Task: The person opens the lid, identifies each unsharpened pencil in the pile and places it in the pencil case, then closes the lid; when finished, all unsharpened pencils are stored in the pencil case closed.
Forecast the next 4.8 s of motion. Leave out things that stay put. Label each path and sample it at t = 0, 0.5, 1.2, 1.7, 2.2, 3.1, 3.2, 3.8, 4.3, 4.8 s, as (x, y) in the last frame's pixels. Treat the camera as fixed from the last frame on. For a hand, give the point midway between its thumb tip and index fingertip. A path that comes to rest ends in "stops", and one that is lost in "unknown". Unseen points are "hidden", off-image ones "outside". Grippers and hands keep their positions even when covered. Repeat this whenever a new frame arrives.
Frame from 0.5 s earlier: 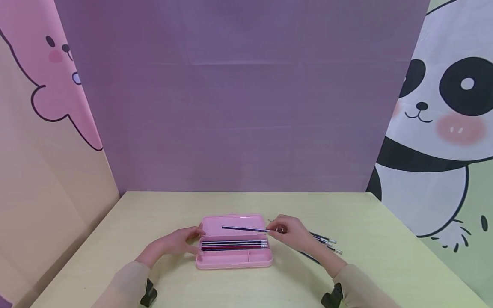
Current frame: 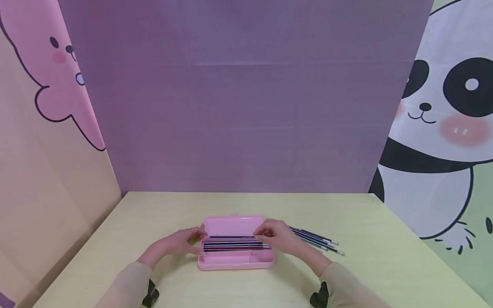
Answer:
right hand: (265, 234) (258, 237) (256, 240) (256, 242) (259, 238) (279, 230) (281, 230) (294, 234) (302, 238) (312, 245)

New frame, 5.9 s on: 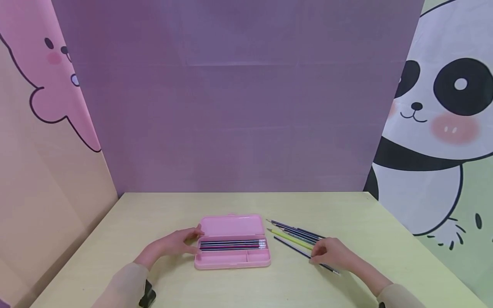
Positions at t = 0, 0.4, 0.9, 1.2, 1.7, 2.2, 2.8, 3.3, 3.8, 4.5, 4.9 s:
dark blue unsharpened pencil: (306, 255) (304, 251) (298, 242) (294, 240) (285, 236) (268, 233) (246, 235) (233, 239) stops
right hand: (317, 256) (317, 251) (314, 241) (312, 240) (303, 236) (287, 231) (269, 232) (258, 234) (252, 238) (258, 235) (265, 227)

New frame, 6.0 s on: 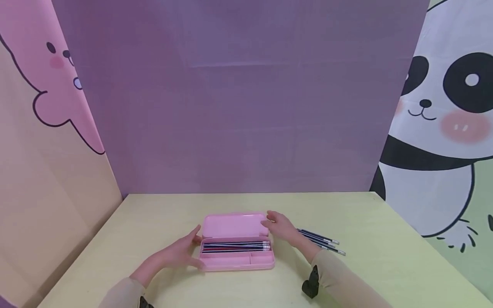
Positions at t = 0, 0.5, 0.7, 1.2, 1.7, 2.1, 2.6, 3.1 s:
left hand: (214, 240) (214, 238) (215, 238) (222, 240) stops
right hand: (273, 215) (275, 206) (274, 208) (282, 222) (282, 241) stops

